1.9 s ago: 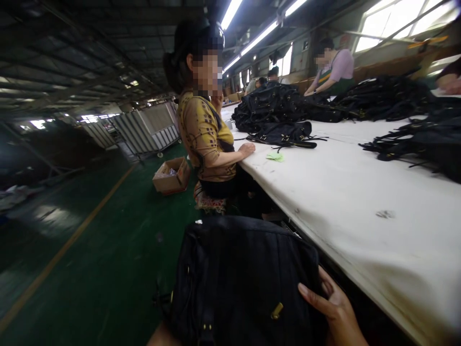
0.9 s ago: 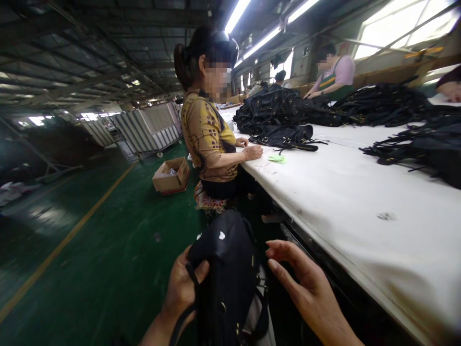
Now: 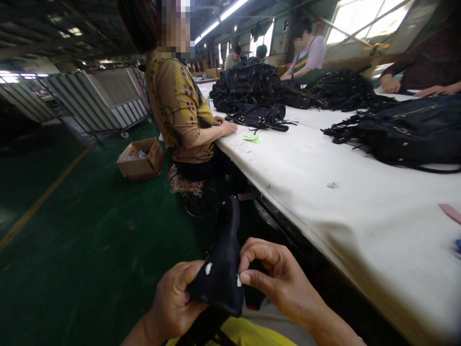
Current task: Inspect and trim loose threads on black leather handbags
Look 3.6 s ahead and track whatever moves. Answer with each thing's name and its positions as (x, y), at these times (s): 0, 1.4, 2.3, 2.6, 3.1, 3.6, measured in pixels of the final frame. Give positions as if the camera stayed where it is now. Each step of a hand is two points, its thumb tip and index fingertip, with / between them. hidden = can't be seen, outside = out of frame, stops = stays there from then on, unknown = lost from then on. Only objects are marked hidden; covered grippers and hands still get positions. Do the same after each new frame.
black leather handbag: (220, 269) hidden (234, 280) stops
right hand: (236, 272)/(242, 281) (268, 277)/(277, 291) (259, 292)/(256, 303) (260, 289)/(263, 309) (267, 290)/(276, 313) (254, 308)/(254, 307)

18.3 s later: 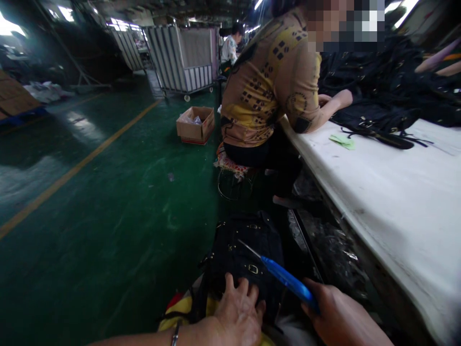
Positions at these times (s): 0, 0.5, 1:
blue long-nozzle lighter: (286, 280) (286, 287) (291, 328)
left hand: (263, 318)/(262, 305) (255, 331)/(262, 315) (246, 336)/(251, 329)
right hand: (310, 304)/(296, 295) (314, 309)/(297, 300) outside/(308, 334)

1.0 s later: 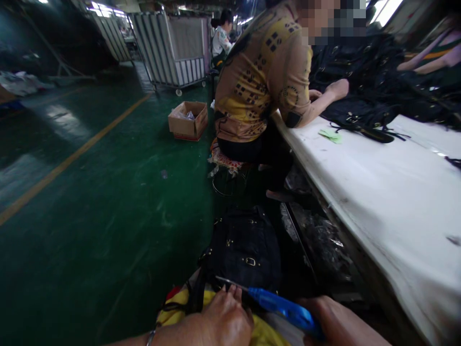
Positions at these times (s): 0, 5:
black leather handbag: (241, 258) (271, 244)
blue long-nozzle lighter: (282, 309) outside
right hand: (317, 323)/(297, 313) (303, 244)/(295, 228)

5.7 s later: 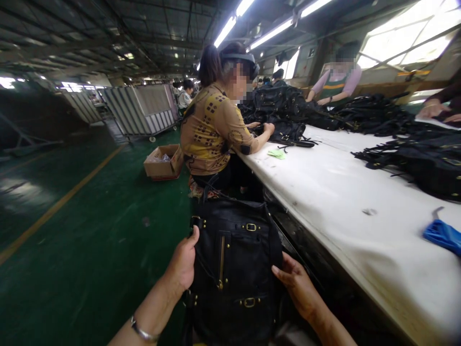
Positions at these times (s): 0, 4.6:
left hand: (200, 226)/(205, 229) (224, 278)/(227, 268)
right hand: (272, 268)/(268, 252) (247, 297)/(246, 301)

